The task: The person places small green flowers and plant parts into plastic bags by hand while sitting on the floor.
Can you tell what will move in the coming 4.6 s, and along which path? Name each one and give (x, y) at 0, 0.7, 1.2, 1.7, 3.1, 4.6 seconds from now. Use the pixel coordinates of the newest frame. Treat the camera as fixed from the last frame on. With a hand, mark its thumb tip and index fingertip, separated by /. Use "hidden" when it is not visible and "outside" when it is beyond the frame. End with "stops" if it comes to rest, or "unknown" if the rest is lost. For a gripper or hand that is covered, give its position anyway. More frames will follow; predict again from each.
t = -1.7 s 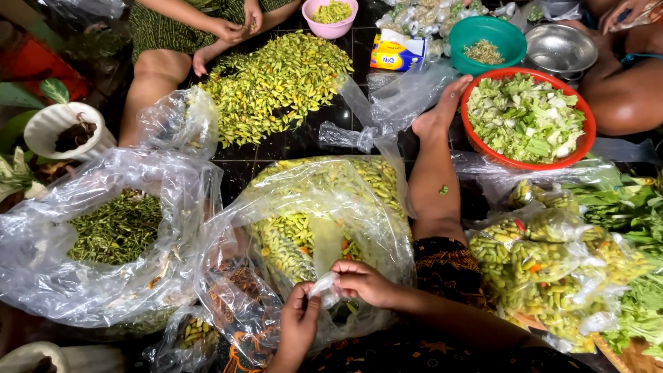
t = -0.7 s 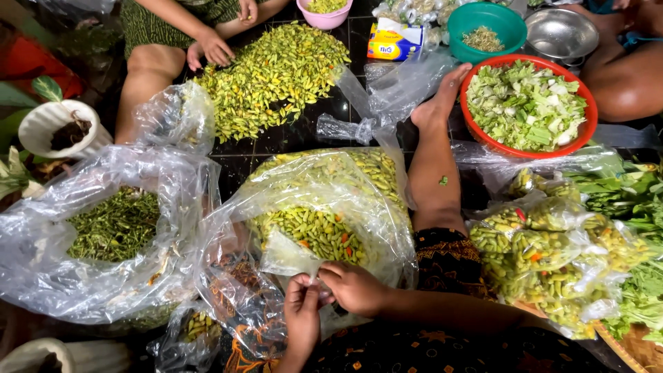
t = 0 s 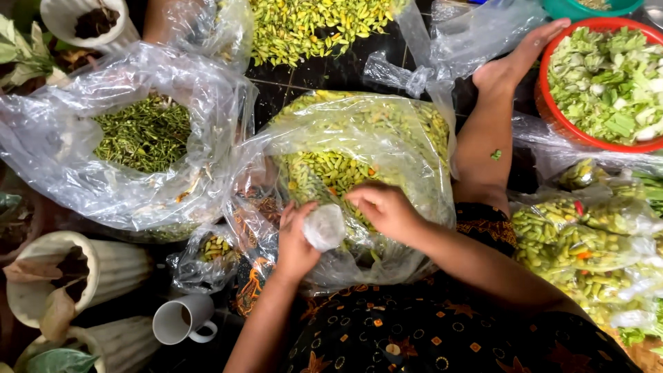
small clear plastic bag: (324, 228) (326, 214) (337, 201) (341, 200) (332, 201) (335, 203)
handful of green chilies: hidden hidden (368, 180) (344, 189) hidden hidden
left hand: (329, 233)/(319, 203) (346, 213)/(310, 183) (354, 209)/(328, 177) (363, 207)/(334, 168) (357, 216)/(313, 170) (358, 217)/(310, 172)
right hand: (354, 203)/(342, 200) (331, 210)/(328, 192) (369, 199)/(354, 177) (350, 207)/(332, 190) (375, 234)/(360, 214) (363, 232)/(354, 204)

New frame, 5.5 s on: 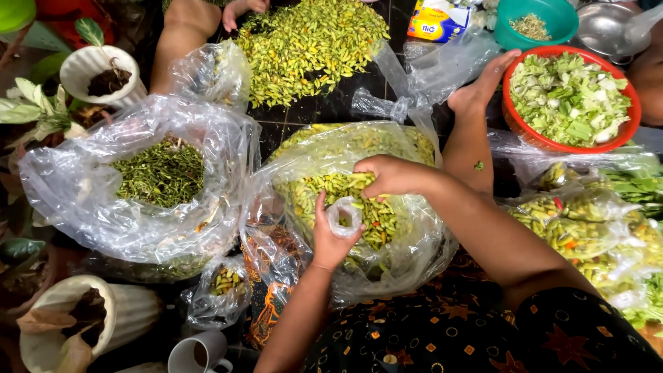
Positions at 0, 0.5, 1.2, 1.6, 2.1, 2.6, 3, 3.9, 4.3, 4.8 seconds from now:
small clear plastic bag: (344, 218) (348, 218) (355, 217) (360, 225) (359, 209) (340, 211) (358, 219) (346, 192) (362, 240) (347, 210)
handful of green chilies: (363, 181) (347, 207) hidden hidden hidden hidden hidden hidden hidden hidden
left hand: (366, 228)/(322, 191) (368, 227)/(316, 188) (368, 230)/(326, 190) (354, 219)/(354, 216) (344, 216)/(338, 215) (348, 224)/(324, 198) (356, 237)/(355, 237) (331, 204)/(331, 195) (352, 235)/(352, 222) (338, 234)/(341, 228)
right hand: (366, 194)/(352, 177) (351, 202)/(340, 203) (356, 195)/(353, 190) (360, 216)/(345, 201) (366, 196)/(363, 180) (369, 220)/(349, 209) (378, 197)/(376, 189) (371, 239)/(359, 243) (368, 229)/(369, 229) (354, 240)/(358, 236)

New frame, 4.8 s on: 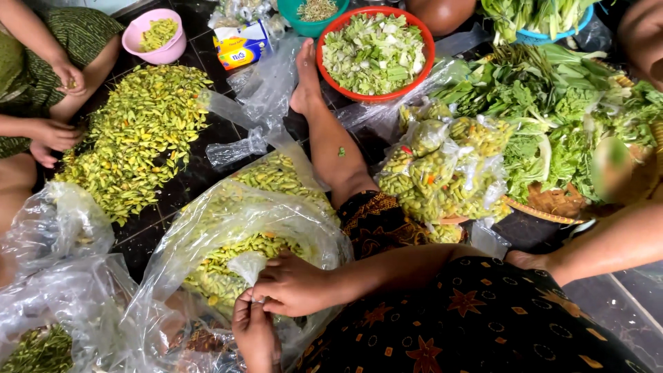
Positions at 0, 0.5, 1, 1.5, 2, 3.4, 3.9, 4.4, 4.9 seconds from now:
small clear plastic bag: (249, 271) (256, 291) (262, 290) (284, 303) (303, 255) (437, 153) (430, 166) hidden hidden
left hand: (258, 295)/(258, 288) (268, 304)/(269, 298) (270, 296)/(272, 294) (280, 295)/(282, 278) (314, 298)/(283, 269) (299, 295)/(297, 284) (300, 295)/(297, 286) (301, 292)/(300, 285) (289, 294)/(279, 280)
right hand: (262, 302)/(262, 297) (261, 290)/(265, 294) (274, 297)/(273, 301) (278, 290)/(277, 294) (330, 227)/(328, 229) (451, 138)/(450, 131) (400, 111)/(403, 98) (364, 139)/(363, 126) (294, 129)/(284, 122)

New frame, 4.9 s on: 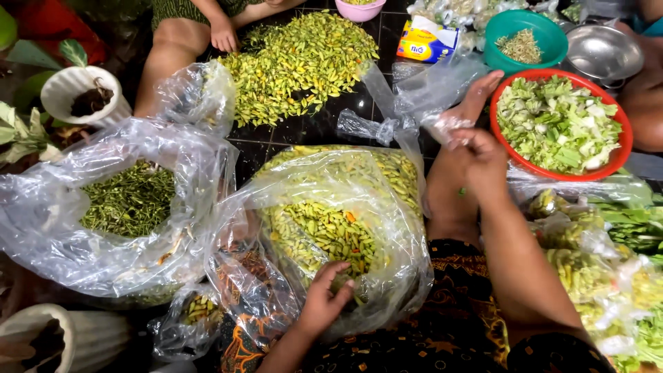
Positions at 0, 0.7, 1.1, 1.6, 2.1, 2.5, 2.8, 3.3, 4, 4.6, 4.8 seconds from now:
small clear plastic bag: (445, 126) (381, 221) (371, 235) (373, 236) (400, 229) (393, 221) (362, 252) (373, 214) (344, 261) (350, 274) (341, 269)
left hand: (352, 282)/(350, 264) (362, 309)/(355, 275) (335, 277)/(336, 276) (336, 273)/(326, 288) (342, 280)/(340, 271) (333, 272)/(330, 271) (316, 274)/(312, 267) (291, 266)/(274, 255) (339, 278)/(342, 279) (341, 281)/(345, 280) (332, 284)/(333, 281)
right hand: (457, 147)/(453, 136) (414, 222)/(414, 196) (430, 180)/(440, 164) (327, 307)/(332, 286) (343, 273)/(344, 274) (350, 269)/(356, 266) (392, 230)/(403, 211) (428, 188)/(434, 189) (351, 274)/(368, 277) (358, 280)/(356, 281) (354, 280)/(357, 281)

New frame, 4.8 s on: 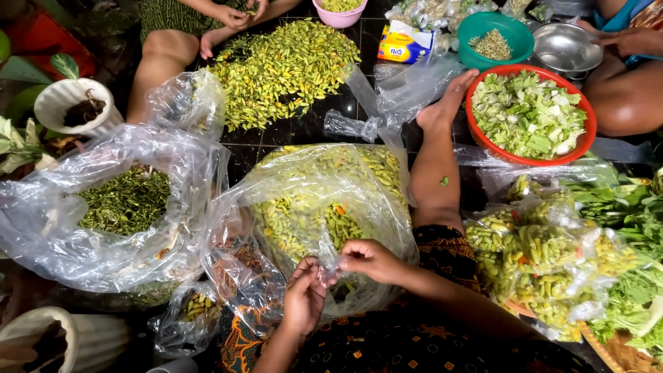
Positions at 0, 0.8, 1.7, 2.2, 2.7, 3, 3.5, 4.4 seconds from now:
small clear plastic bag: (328, 255) (336, 259) (307, 258) (322, 275) (314, 258) (288, 250) (308, 262) (301, 249)
left hand: (320, 269)/(321, 266) (325, 268)/(329, 267) (310, 264)/(313, 263) (330, 291)/(313, 244) (316, 267)/(303, 222) (299, 249)/(285, 226) (311, 258)/(305, 237) (312, 245)/(300, 224)
right hand: (341, 265)/(344, 265) (343, 261)/(341, 264) (327, 269)/(317, 266) (333, 282)/(332, 278) (323, 260)/(321, 260) (311, 219)/(305, 213) (303, 215)/(315, 210) (338, 256)/(326, 237)

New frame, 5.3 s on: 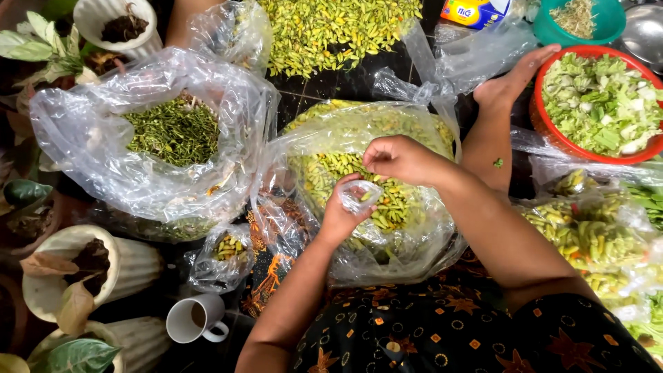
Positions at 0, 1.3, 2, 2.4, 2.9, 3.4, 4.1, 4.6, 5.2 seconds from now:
small clear plastic bag: (358, 197) (360, 201) (360, 204) (357, 204) (361, 202) (359, 204) (360, 210) (367, 185) (376, 205)
handful of green chilies: hidden hidden hidden (374, 218) (369, 177) hidden hidden hidden hidden
left hand: (375, 207)/(354, 174) (376, 211)/(356, 177) (376, 212)/(342, 166) (373, 212)/(340, 167) (378, 213)/(347, 167) (376, 214)/(342, 168) (366, 206)/(374, 201) (367, 204)/(366, 212) (365, 217)/(360, 215)
right hand: (369, 169)/(362, 164) (379, 187)/(366, 174) (375, 218)/(362, 194) (383, 236)/(378, 224) (369, 191)/(359, 182) (371, 185)/(363, 182) (366, 207)/(360, 206) (422, 147)/(418, 141) (405, 198)/(401, 198)

